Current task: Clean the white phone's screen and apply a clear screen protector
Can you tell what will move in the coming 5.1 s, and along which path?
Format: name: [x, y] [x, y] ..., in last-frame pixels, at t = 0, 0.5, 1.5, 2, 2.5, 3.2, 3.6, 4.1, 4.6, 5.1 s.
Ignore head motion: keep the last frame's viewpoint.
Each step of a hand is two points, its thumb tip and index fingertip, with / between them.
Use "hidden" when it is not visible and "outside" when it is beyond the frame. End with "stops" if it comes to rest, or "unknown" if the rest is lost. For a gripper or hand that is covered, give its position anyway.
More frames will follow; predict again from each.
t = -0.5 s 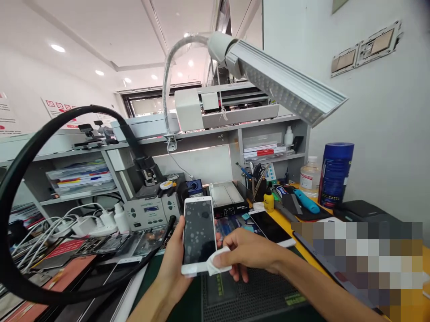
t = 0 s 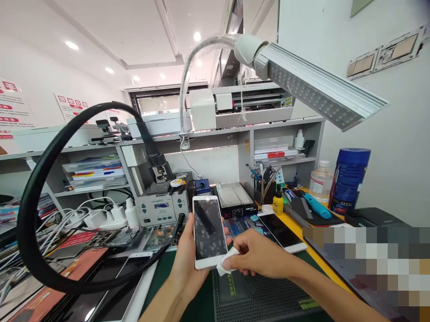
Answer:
white smartphone: [209, 231] [218, 238] [232, 251] [228, 247] [214, 238] [212, 237] [212, 239] [216, 242] [216, 244] [223, 257]
small white cleaning wipe: [227, 261] [213, 277] [243, 211] [249, 209] [270, 212] [275, 231] stops
clear screen protector film: hidden hidden hidden hidden hidden hidden hidden hidden [218, 241] [243, 223]
left hand: [199, 213]/[218, 215] [208, 218]/[225, 217] [218, 227]/[231, 226] [218, 220]/[229, 226] [218, 226]/[219, 219] [206, 220]/[218, 224] [203, 216]/[218, 218] [202, 218]/[222, 220] [205, 218]/[225, 222] [213, 222]/[230, 240]
right hand: [225, 265]/[242, 268] [210, 283]/[228, 284] [241, 205]/[238, 226] [244, 204]/[247, 224] [265, 205]/[273, 213] [275, 197]/[293, 207] [236, 230]/[236, 213] [209, 284]/[210, 255] [227, 254]/[223, 260] [262, 204]/[263, 214]

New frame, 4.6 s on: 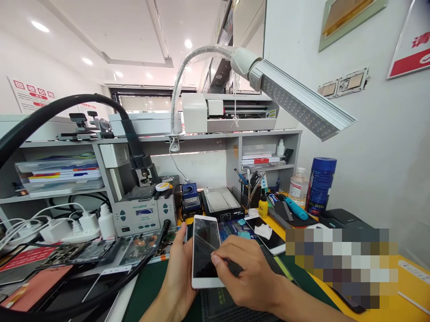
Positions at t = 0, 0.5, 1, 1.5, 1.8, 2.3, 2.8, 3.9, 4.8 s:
white smartphone: [206, 250] [212, 265] [218, 276] [221, 281] [223, 283] [231, 292] stops
clear screen protector film: [208, 247] [234, 226] [230, 216] [230, 220] [232, 221] [230, 226] [223, 228] [222, 241] [212, 238]
left hand: [194, 223]/[215, 227] [202, 227]/[220, 245] [217, 234]/[227, 243] unknown
right hand: [218, 260]/[214, 266] [251, 207]/[252, 216] [257, 195]/[254, 198] [256, 196]/[253, 199] [255, 197]/[252, 199] [253, 199]/[251, 201] [243, 205]/[240, 210] [233, 232]/[221, 239] [236, 219]/[224, 218]

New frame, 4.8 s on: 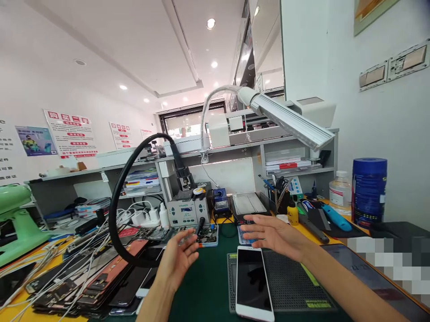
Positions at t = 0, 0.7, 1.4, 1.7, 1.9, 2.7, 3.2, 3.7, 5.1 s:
clear screen protector film: [234, 232] [231, 231] [234, 232] [234, 225] [229, 213] [221, 213] stops
left hand: [189, 230]/[191, 228] [225, 240]/[228, 247] [221, 225]/[233, 242] [224, 210]/[234, 214] [220, 203]/[233, 206] [206, 202]/[221, 198] [208, 202]/[221, 197] stops
right hand: [253, 217]/[245, 217] [261, 213]/[246, 209] [258, 217]/[248, 211] [257, 223]/[245, 214] [256, 222]/[244, 215] [236, 240]/[236, 228] [234, 242]/[234, 229] [235, 243]/[234, 230] [235, 245]/[234, 231]

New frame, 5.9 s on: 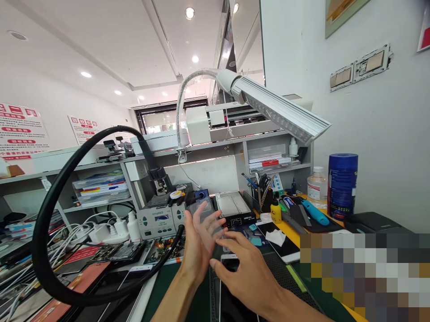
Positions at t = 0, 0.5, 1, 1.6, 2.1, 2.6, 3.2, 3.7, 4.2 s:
clear screen protector film: [205, 223] [205, 223] [206, 223] [208, 224] [202, 212] [215, 222] [238, 220] [233, 229] [224, 210]
left hand: [188, 210]/[205, 202] [188, 211]/[206, 202] [190, 211]/[206, 202] [203, 211]/[210, 204] [196, 207]/[205, 200] [223, 220]/[234, 227] [252, 257]/[241, 266] [235, 235]/[239, 248] [234, 235]/[237, 245]
right hand: [217, 260]/[214, 240] [218, 260]/[213, 240] [218, 261]/[214, 241] [219, 263]/[215, 242] [229, 233]/[227, 231] [229, 230]/[228, 243] [243, 211]/[240, 214] [225, 233]/[219, 232] [234, 218]/[226, 227]

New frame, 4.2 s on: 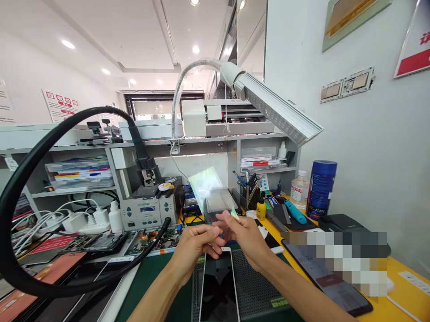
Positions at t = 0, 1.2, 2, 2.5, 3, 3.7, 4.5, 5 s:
clear screen protector film: [214, 204] [219, 216] [210, 225] [210, 230] [216, 238] [211, 239] [224, 250] [220, 250]
left hand: [222, 227]/[224, 238] [220, 236]/[219, 251] [215, 237]/[213, 241] [204, 218]/[208, 231] [208, 222]/[212, 235] [210, 220]/[211, 229] [212, 220]/[226, 238] [208, 219]/[222, 235]
right hand: [224, 212]/[214, 220] [219, 222]/[219, 222] [217, 224]/[216, 241] [214, 239]/[215, 250] [212, 231]/[215, 233] [214, 227]/[210, 238] [213, 226]/[213, 227] [224, 213]/[213, 228]

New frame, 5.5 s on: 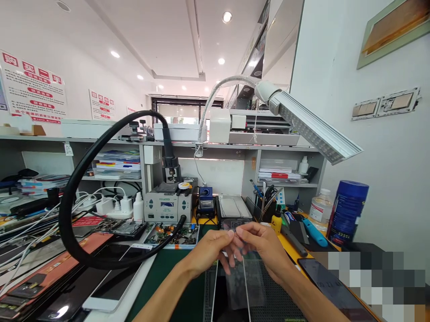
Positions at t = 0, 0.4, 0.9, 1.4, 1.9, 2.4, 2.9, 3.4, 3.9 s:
clear screen protector film: [242, 263] [244, 264] [234, 264] [236, 265] [250, 272] [248, 267] [239, 247] [239, 235] [219, 225]
left hand: [236, 229]/[243, 250] [239, 237]/[235, 249] [232, 224]/[234, 237] [232, 222]/[241, 241] [234, 226]/[243, 236] [232, 224]/[241, 234] [231, 221]/[231, 241] [240, 233]/[235, 250] [215, 211]/[217, 220]
right hand: [238, 228]/[236, 235] [240, 224]/[235, 236] [239, 226]/[231, 238] [234, 233]/[234, 233] [241, 224]/[234, 238] [243, 224]/[241, 232] [245, 218]/[239, 229] [243, 220]/[239, 229] [236, 231]/[233, 240]

